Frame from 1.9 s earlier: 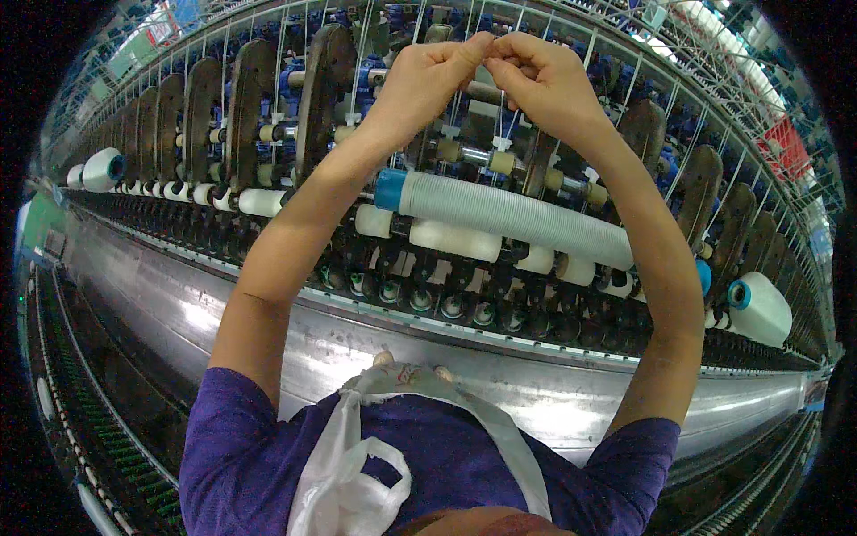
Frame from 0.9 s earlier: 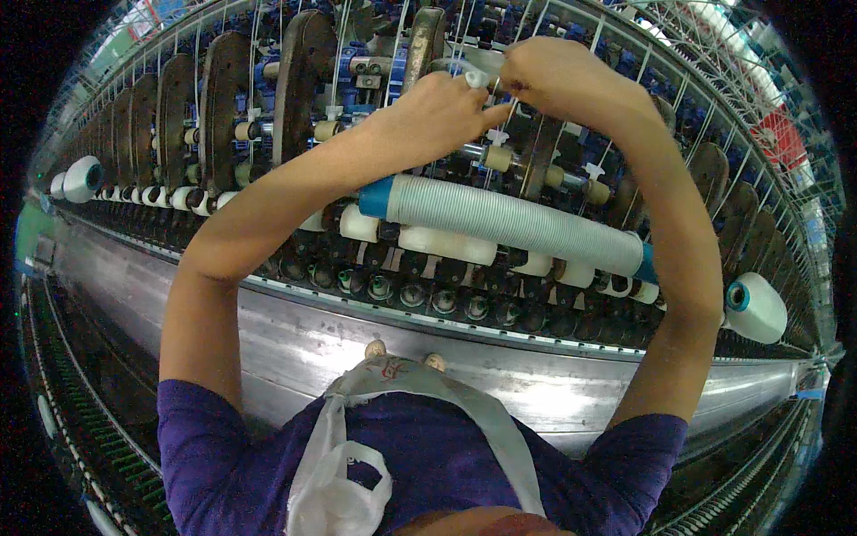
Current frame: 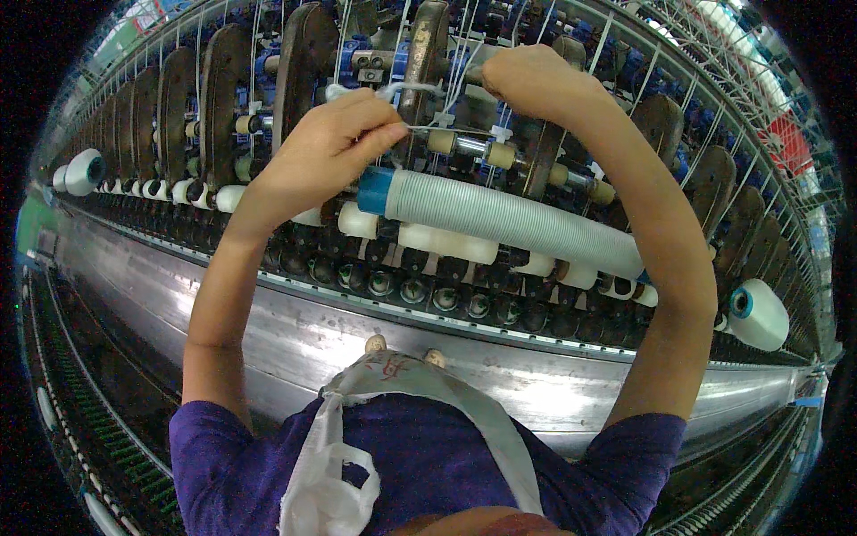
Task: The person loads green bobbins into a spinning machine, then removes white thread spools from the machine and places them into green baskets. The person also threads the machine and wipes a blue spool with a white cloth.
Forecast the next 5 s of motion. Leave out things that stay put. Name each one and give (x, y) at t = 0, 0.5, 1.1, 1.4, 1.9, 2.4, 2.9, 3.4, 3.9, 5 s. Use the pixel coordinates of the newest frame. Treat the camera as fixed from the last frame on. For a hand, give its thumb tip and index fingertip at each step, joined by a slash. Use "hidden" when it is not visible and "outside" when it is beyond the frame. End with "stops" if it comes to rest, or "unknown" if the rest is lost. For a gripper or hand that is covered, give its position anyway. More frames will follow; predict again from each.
white roving strand: (408, 91) (389, 84) (230, 322) hidden hidden hidden hidden hidden hidden hidden
left hand: (397, 134)/(384, 130) (316, 64)/(356, 61) (254, 331)/(257, 332) (303, 376)/(303, 369) (234, 367)/(235, 362) (156, 334)/(155, 326) (110, 249)/(113, 229) (67, 140)/(71, 132) unknown
right hand: (507, 87)/(507, 89) (499, 109)/(503, 106) (532, 122)/(521, 115) (457, 108)/(437, 80) (161, 163)/(154, 151) (124, 134)/(124, 124) (128, 125)/(132, 118) (105, 98)/(95, 88) (136, 60)/(132, 43) unknown

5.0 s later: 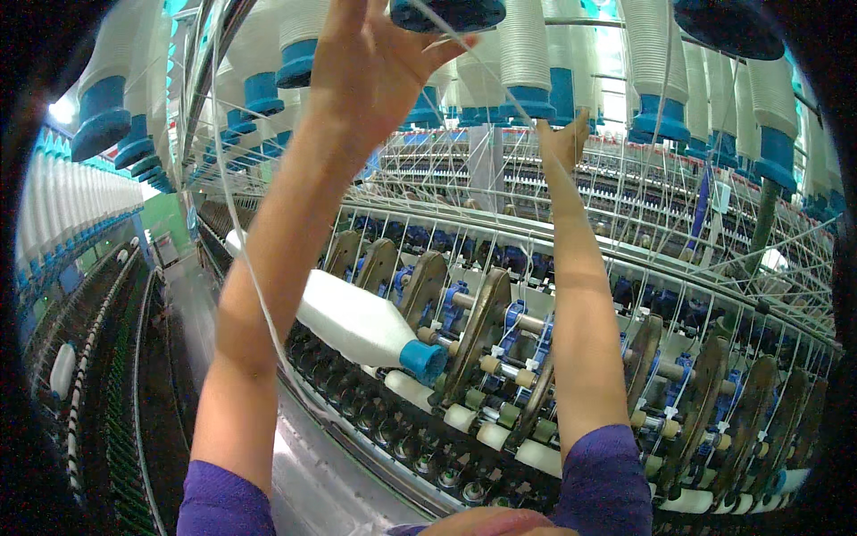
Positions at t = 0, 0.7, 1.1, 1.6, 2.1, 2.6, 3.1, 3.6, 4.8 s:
thin white thread bobbin with blue ends: (449, 11) (383, 310) (194, 403) (191, 453) (206, 446) (218, 462) (221, 452) (234, 469) (231, 485)
thin white thread bobbin with blue ends: (560, 67) (497, 292) (331, 436) (206, 452) (217, 446) (237, 463) (243, 457) (255, 473) (262, 500)
left hand: outside (371, 400)/(368, 342) (224, 482)/(220, 462) (190, 473)/(208, 468) (198, 468)/(222, 461) (226, 489)/(238, 498) (251, 497)/(247, 490) (230, 492)/(232, 493) (252, 523)/(271, 488)
right hand: (535, 114)/(581, 110) (451, 413)/(445, 408) outside (237, 529)/(241, 513) (246, 528)/(247, 510) (254, 515)/(255, 511) (262, 525)/(267, 509) (273, 526)/(274, 522) outside/(290, 515)

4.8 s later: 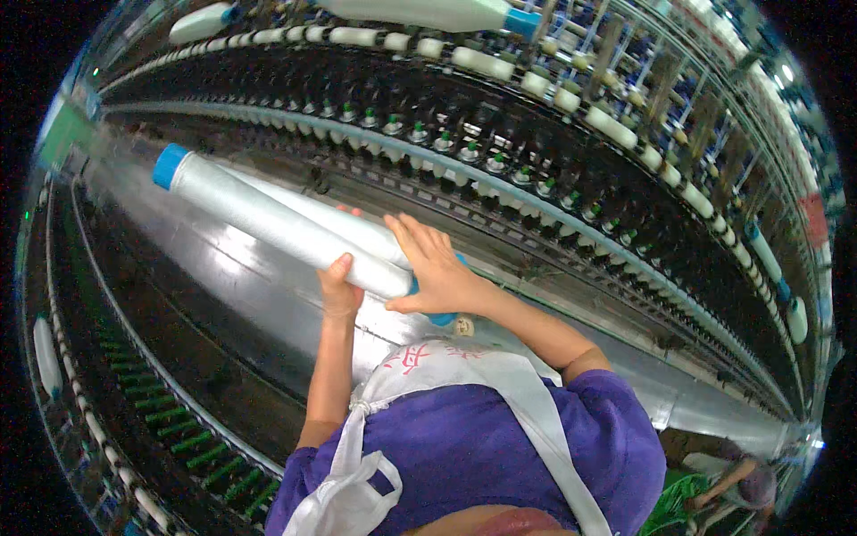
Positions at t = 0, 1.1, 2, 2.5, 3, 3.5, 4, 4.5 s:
thin white thread bobbin with blue ends: (292, 232) (681, 151) (698, 158) stops
thin white thread bobbin with blue ends: (341, 225) (682, 129) (695, 134) stops
full white thread spool with blue core: (415, 11) (418, 2) (449, 51) outside hidden hidden hidden hidden
left hand: (347, 257)/(343, 208) (375, 4)/(373, 12) (450, 116)/(432, 70) outside outside unknown
right hand: (397, 305)/(392, 218) (693, 181)/(710, 148) (455, 187)/(474, 150) (556, 22)/(555, 22) outside unknown

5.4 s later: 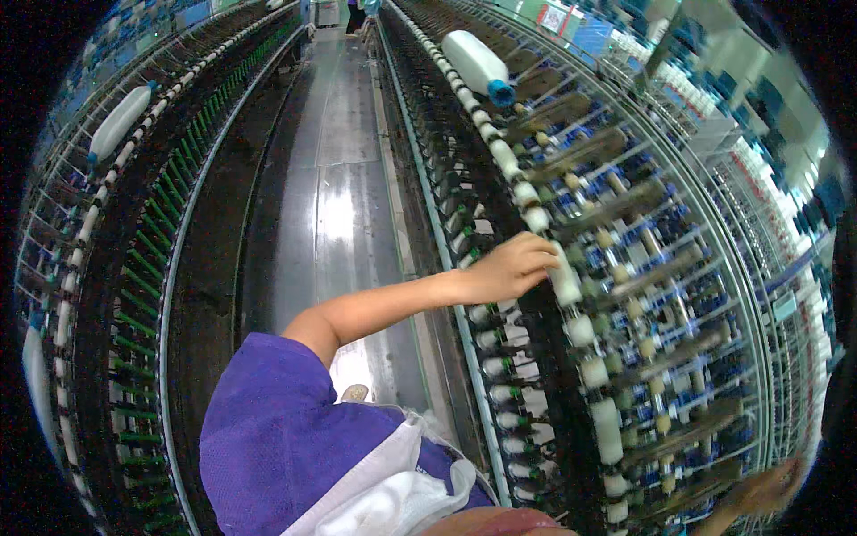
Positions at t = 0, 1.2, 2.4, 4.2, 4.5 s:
full white thread spool with blue core: (477, 64) (492, 196) hidden hidden hidden
white roving strand: hidden hidden hidden (718, 440) (758, 360)
left hand: (545, 274)/(555, 266) (452, 168)/(489, 180) unknown
right hand: (775, 436)/(791, 430) (523, 280)/(535, 234) unknown

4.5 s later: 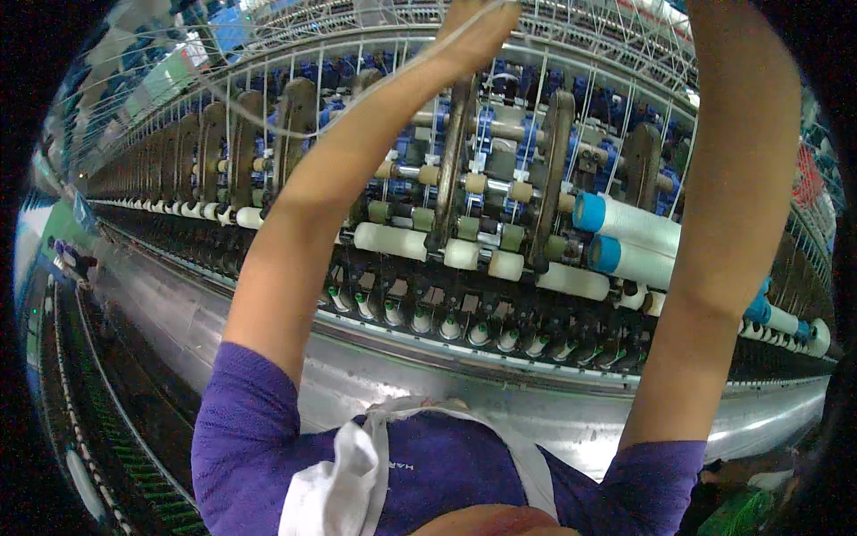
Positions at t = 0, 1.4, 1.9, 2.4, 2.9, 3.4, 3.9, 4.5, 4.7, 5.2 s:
white roving strand: (449, 40) (433, 63) (487, 170) (464, 152) (484, 116) (516, 128) (429, 173) (438, 166) (451, 137) (442, 123)
left hand: (496, 32)/(501, 24) (510, 57)/(517, 34) (486, 180)/(494, 186) (436, 144)/(454, 138) (486, 115)/(485, 137) (475, 156)/(474, 156) (389, 178)/(389, 186) (421, 110)/(421, 111) (456, 71)/(448, 56) (454, 57)/(453, 67)

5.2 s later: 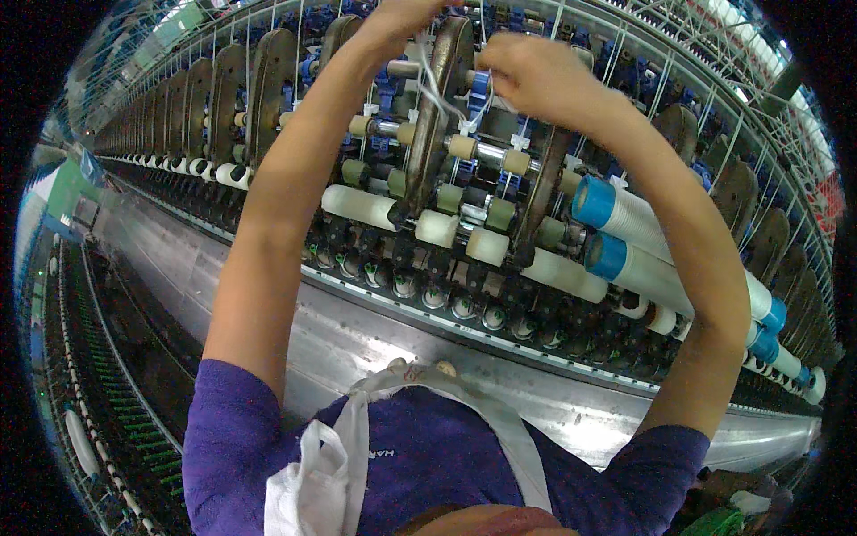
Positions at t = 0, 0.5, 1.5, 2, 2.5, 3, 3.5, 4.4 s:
white roving strand: (431, 74) (398, 68) (435, 145) (442, 159) (444, 157) (420, 114) (262, 173) hidden
left hand: (453, 1)/(451, 12) (375, 61)/(390, 65) (415, 140)/(401, 125) (429, 181)/(411, 177) (431, 180)/(419, 171) (393, 102)/(413, 106) (213, 194)/(223, 182) (338, 403)/(337, 399)
right hand: (493, 74)/(482, 64) (419, 77)/(419, 69) (479, 65)/(477, 58) (480, 95)/(476, 91) (482, 107)/(481, 106) (485, 119)/(480, 117) (651, 308)/(653, 285) (531, 482)/(537, 476)

